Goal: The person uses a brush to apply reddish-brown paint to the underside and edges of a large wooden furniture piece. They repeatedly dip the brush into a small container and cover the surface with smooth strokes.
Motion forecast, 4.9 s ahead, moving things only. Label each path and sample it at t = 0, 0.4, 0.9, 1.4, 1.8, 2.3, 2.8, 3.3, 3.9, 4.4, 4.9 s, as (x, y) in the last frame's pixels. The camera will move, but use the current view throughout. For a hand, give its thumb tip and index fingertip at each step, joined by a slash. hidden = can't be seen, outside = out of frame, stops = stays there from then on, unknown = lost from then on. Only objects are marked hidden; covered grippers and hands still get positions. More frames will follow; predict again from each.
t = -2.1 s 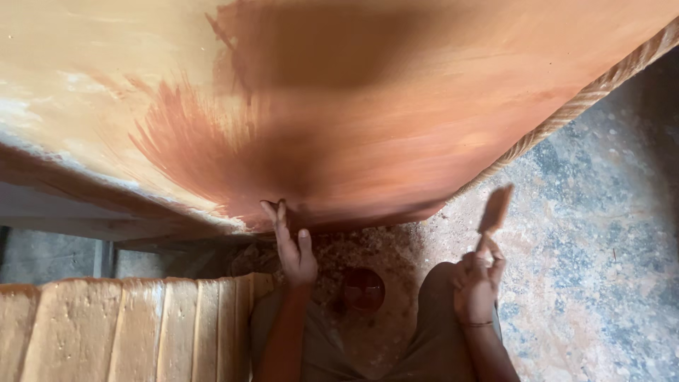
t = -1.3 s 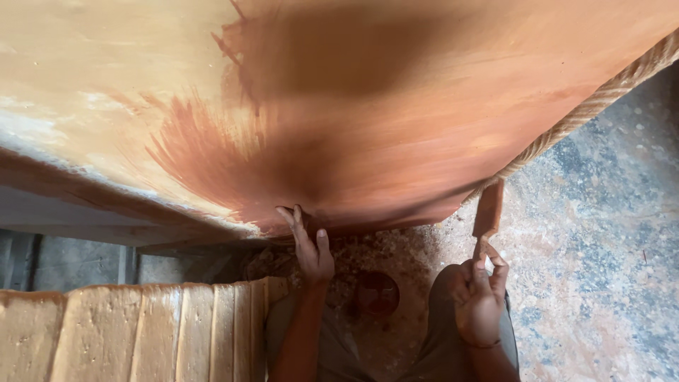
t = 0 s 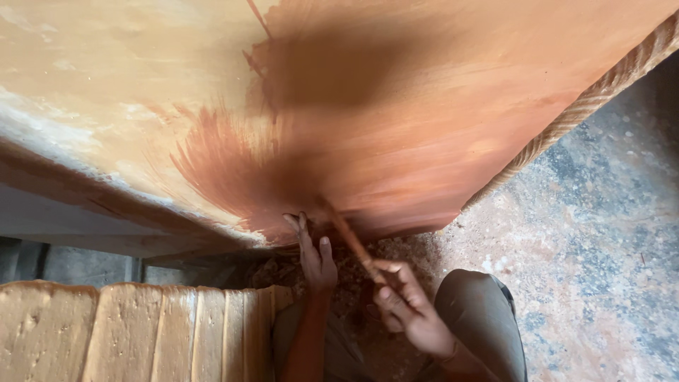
flat wooden paintbrush: (356, 247) (541, 209) (361, 242) (580, 187) (383, 208) (632, 172) (317, 253) (677, 208) (374, 222) (536, 193) (353, 235)
left hand: (322, 235)/(300, 212) (322, 236)/(301, 213) (322, 235)/(300, 213) (324, 238)/(301, 216) (325, 242)/(304, 220) (320, 251)/(295, 227) (304, 246)/(267, 211) (308, 229)/(274, 185) (304, 225)/(266, 187) stops
right hand: (386, 286)/(377, 264) (540, 245)/(539, 234) (399, 282)/(384, 254) (588, 263)/(579, 217) (414, 286)/(407, 237) (644, 267)/(632, 203) (417, 277)/(398, 234) (635, 269)/(635, 230) (427, 270)/(400, 224) (541, 250)/(542, 204) (397, 284)/(374, 244)

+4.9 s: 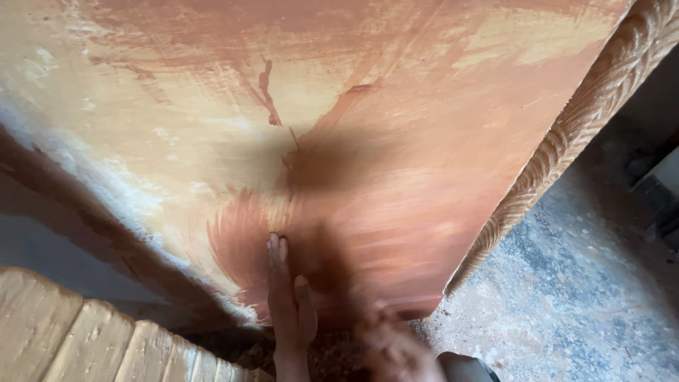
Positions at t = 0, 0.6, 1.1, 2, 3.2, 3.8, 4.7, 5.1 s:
flat wooden paintbrush: (348, 284) (435, 265) (419, 265) (372, 278) (434, 267) (389, 275) (466, 259) (340, 286)
left hand: (311, 276)/(285, 246) (313, 279)/(289, 249) (312, 278)/(288, 248) (312, 277)/(289, 248) (312, 278)/(292, 249) (314, 277)/(294, 249) (316, 277)/(297, 248) (317, 275)/(300, 248)
right hand: (383, 327)/(364, 293) (439, 310)/(432, 277) (448, 312)/(425, 275) (406, 317)/(382, 286) (460, 312)/(438, 275) (385, 316)/(377, 282) (466, 298)/(461, 265) (385, 335)/(359, 303)

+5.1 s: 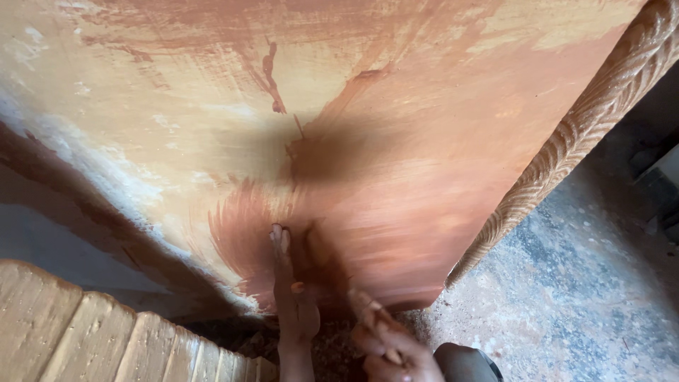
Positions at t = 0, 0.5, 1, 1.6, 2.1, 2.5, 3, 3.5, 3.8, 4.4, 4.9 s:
flat wooden paintbrush: (339, 278) (533, 255) (328, 289) (512, 253) (295, 272) (270, 269) (393, 264) (205, 289) (398, 263) (219, 282) (425, 274)
left hand: (316, 266)/(298, 239) (315, 268)/(298, 241) (315, 268)/(299, 241) (314, 280)/(294, 253) (331, 296)/(337, 286) (308, 291)/(280, 267) (381, 320)/(377, 275) (233, 314)/(219, 287) (383, 312)/(391, 285) (235, 300)/(229, 284) (420, 317)/(410, 279)
right hand: (385, 327)/(359, 295) (522, 294)/(521, 260) (361, 330)/(345, 298) (500, 304)/(510, 272) (374, 325)/(366, 286) (439, 249)/(497, 212) (421, 245)/(486, 207) (425, 243)/(489, 206) stops

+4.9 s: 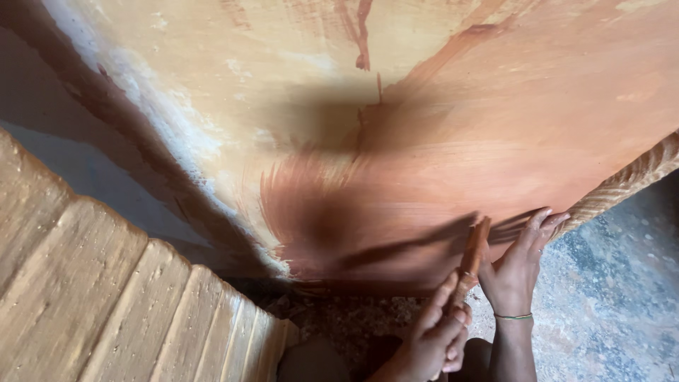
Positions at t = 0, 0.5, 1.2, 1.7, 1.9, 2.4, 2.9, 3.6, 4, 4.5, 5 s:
flat wooden paintbrush: (469, 271) (288, 261) (432, 252) (276, 255) (312, 251) (410, 259) (286, 252) (367, 259) (250, 255) (476, 266) (287, 241)
left hand: (459, 314)/(450, 272) (327, 291)/(299, 266) (418, 283)/(420, 254) (308, 278)/(277, 254) (327, 263)/(318, 240) (413, 284)/(403, 251) (291, 272)/(301, 253) (375, 283)/(364, 250) (275, 276)/(250, 258) (471, 324)/(465, 276) (302, 279)/(281, 247)

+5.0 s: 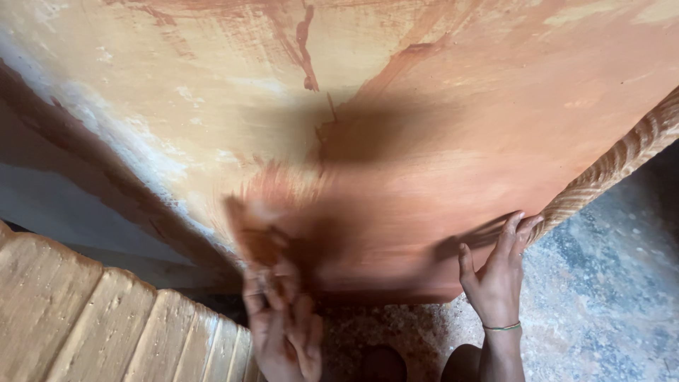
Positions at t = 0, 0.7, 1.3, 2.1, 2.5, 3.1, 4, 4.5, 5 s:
flat wooden paintbrush: (263, 258) (418, 268) (236, 269) (265, 261) (340, 272) (302, 275) (364, 268) (270, 263) (427, 273)
left hand: (279, 296)/(258, 264) (430, 320)/(411, 270) (266, 296)/(231, 269) (291, 293)/(259, 262) (372, 287)/(336, 259) (326, 299)/(293, 273) (390, 300)/(368, 265) (295, 281)/(266, 264) (430, 311)/(417, 269)

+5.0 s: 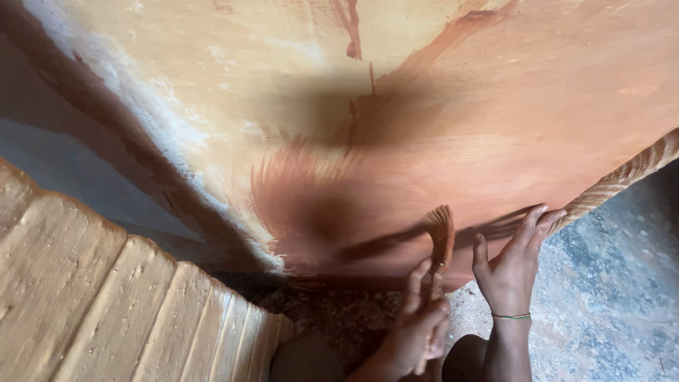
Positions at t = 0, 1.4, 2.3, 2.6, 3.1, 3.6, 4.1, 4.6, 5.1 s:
flat wooden paintbrush: (440, 265) (364, 253) (426, 252) (311, 246) (322, 251) (355, 245) (299, 252) (365, 264) (309, 263)
left hand: (443, 304)/(430, 261) (384, 292)/(354, 253) (415, 284)/(433, 257) (307, 295)/(303, 251) (311, 275)/(321, 241) (376, 288)/(354, 238) (291, 266)/(300, 240) (375, 291)/(351, 253) (344, 273)/(312, 261)
right hand: (476, 235)/(548, 204) (484, 244)/(540, 201) (481, 245)/(541, 204) (482, 244)/(543, 203) (482, 246)/(544, 210) (479, 245)/(547, 207) (482, 248)/(549, 210) (480, 242)/(552, 206) (478, 243)/(550, 207)

